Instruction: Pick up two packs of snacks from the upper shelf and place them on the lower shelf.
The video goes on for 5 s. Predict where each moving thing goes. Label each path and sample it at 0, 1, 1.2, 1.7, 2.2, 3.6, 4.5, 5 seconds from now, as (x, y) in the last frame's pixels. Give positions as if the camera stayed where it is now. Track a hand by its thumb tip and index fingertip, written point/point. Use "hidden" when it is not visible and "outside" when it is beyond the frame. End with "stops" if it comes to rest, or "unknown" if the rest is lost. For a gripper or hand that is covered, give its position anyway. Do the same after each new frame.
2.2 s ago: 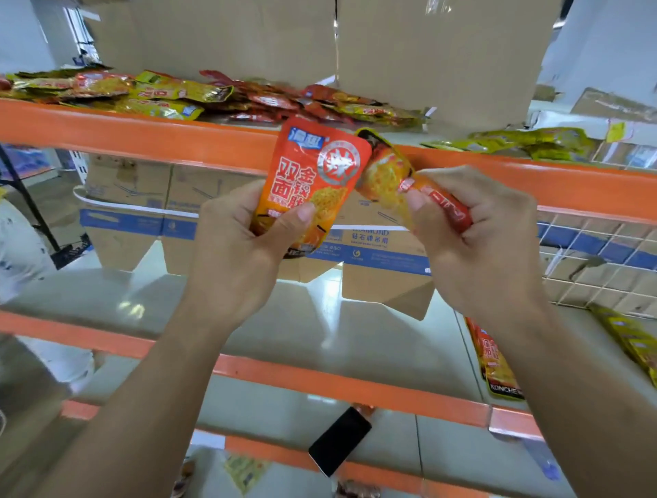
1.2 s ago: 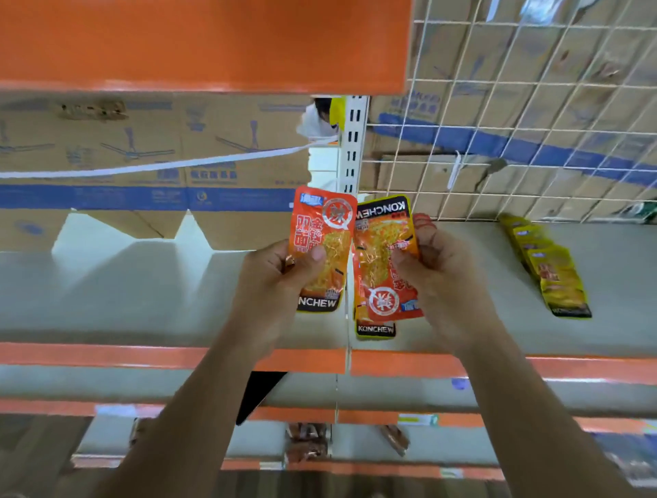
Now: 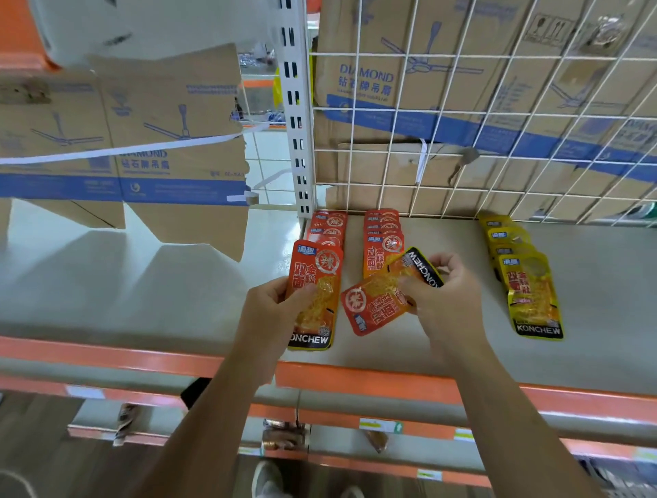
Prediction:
red snack pack: (312, 295) (313, 308) (317, 317) (315, 320) stops
red snack pack: (390, 292) (377, 297) (376, 300) (392, 291) (384, 284) (374, 281) stops
left hand: (314, 280)/(318, 278) (319, 292)/(295, 281) (325, 300)/(297, 277) (323, 305)/(295, 278) (330, 297)/(299, 270) (156, 275)/(145, 229) outside outside
right hand: (399, 278)/(419, 264) (384, 313)/(379, 289) (382, 297)/(382, 293) (394, 290)/(410, 276) (387, 281)/(401, 265) (226, 276)/(251, 213) outside outside

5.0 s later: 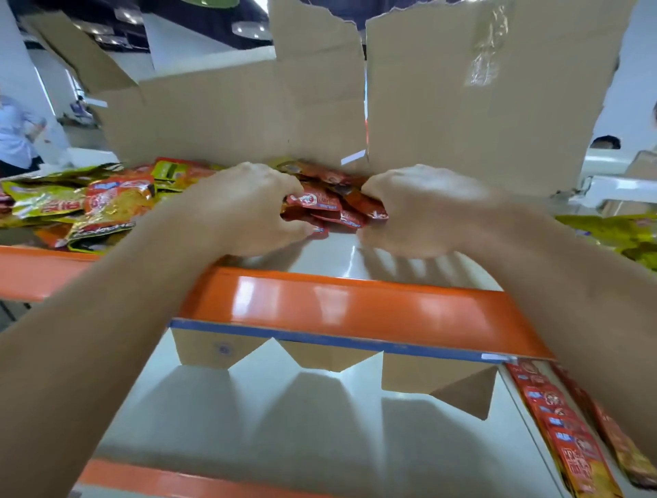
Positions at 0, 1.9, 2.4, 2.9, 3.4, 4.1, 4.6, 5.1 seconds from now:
red snack pack: hidden (351, 209) (503, 365) outside outside outside outside outside
yellow snack pack: hidden (418, 226) (518, 341) (632, 473) outside outside outside outside
left hand: (318, 222)/(302, 193) (344, 199)/(346, 185) unknown
right hand: (368, 225)/(380, 224) (444, 230)/(438, 244) unknown

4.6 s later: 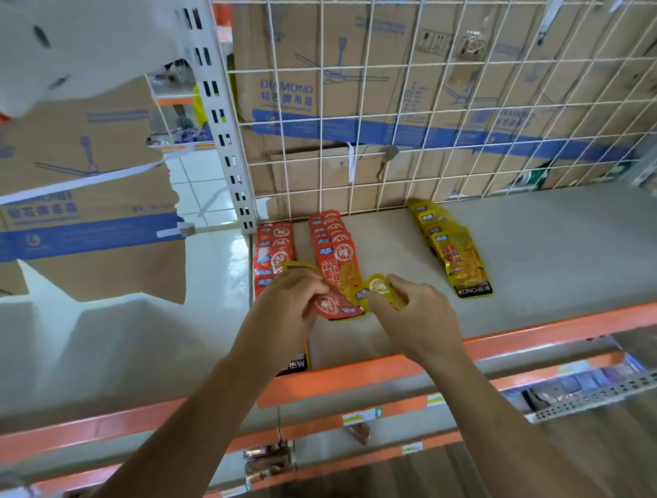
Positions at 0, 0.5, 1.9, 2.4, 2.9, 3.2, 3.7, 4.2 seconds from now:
red snack pack: (326, 297) (381, 267) (405, 255) (361, 301) (351, 288) (351, 289) (351, 288) (347, 293)
yellow snack pack: (381, 295) (425, 296) (463, 249) (471, 271) stops
left hand: (315, 309)/(322, 295) (375, 269)/(371, 265) (392, 263)/(383, 259) (359, 284)/(343, 280) (338, 273)/(319, 262) (337, 275)/(321, 269) (338, 272)/(321, 268) (278, 285)/(253, 254)
right hand: (370, 291)/(379, 276) (425, 272)/(427, 278) (437, 256)/(434, 248) (368, 298)/(370, 298) (358, 276)/(353, 275) (355, 275)/(359, 266) (356, 274)/(356, 266) (339, 266)/(333, 226)

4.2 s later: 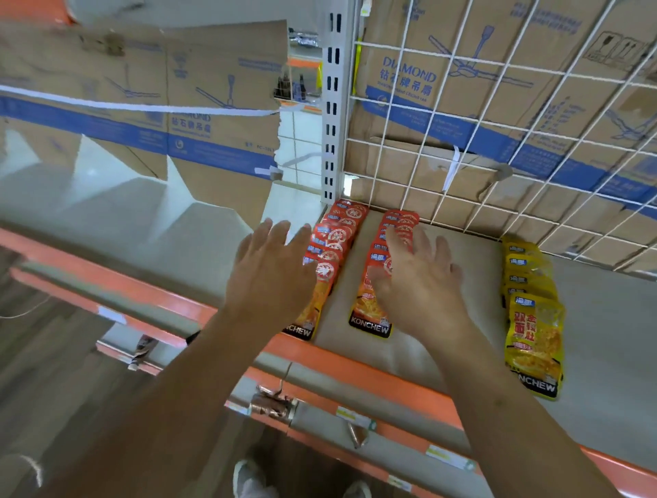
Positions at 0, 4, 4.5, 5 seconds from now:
left hand: (311, 254)/(304, 219) outside unknown
right hand: (376, 264)/(391, 224) outside outside outside

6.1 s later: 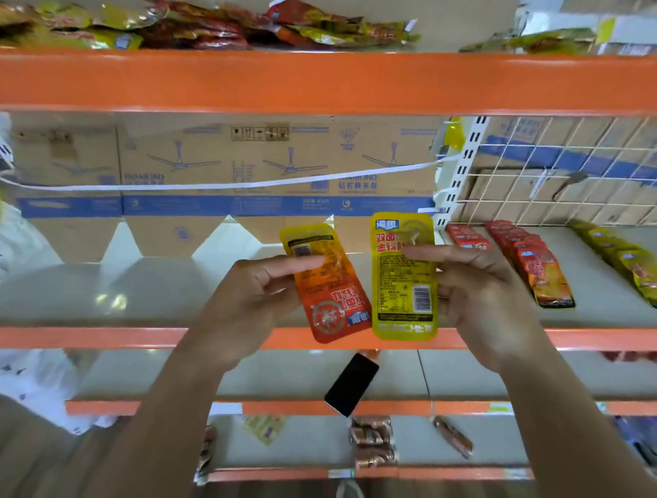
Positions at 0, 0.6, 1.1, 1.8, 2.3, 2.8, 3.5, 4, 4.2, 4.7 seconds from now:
red snack pack: (325, 281) (310, 274) (345, 280) (512, 275) (528, 269) (554, 257) (603, 272) (627, 280) (631, 283) (631, 283)
yellow snack pack: (403, 275) (378, 266) (400, 279) (564, 287) (593, 269) (607, 252) (644, 278) outside outside outside
left hand: (316, 295)/(328, 260) (316, 273)/(317, 272) (351, 275)/(351, 281) (515, 269)/(503, 272) (524, 265)/(522, 268) (552, 253)/(548, 253) (598, 267)/(596, 267) (625, 274)/(616, 273) (629, 277)/(620, 276) (626, 274)/(622, 273)
right hand: (433, 279)/(400, 257) (386, 274)/(385, 287) (404, 283)/(395, 286) (557, 289)/(566, 261) (587, 263)/(607, 240) (610, 260)/(626, 249) (632, 280)/(626, 265) outside outside outside

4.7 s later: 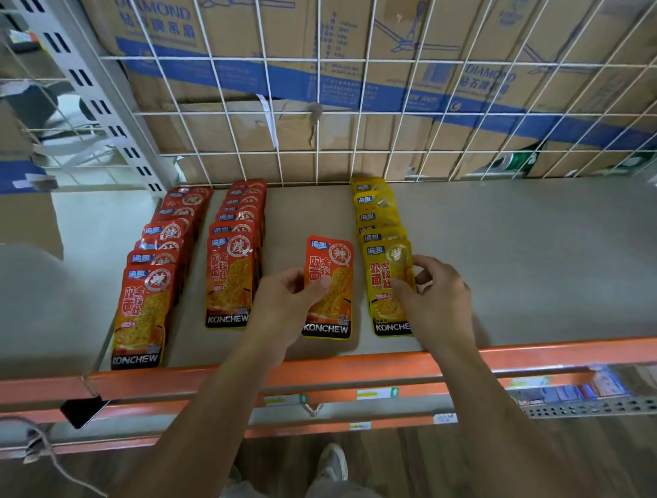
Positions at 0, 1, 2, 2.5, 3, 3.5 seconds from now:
red snack pack: (328, 287) (224, 304) (231, 298) (229, 304) stops
left hand: (329, 273)/(330, 270) (227, 286)/(209, 264) (235, 283)/(210, 263) (162, 272)/(140, 243) outside outside
right hand: (396, 273)/(406, 256) (244, 290)/(246, 262) (239, 283)/(250, 257) (219, 261)/(232, 222) outside/(9, 250) outside

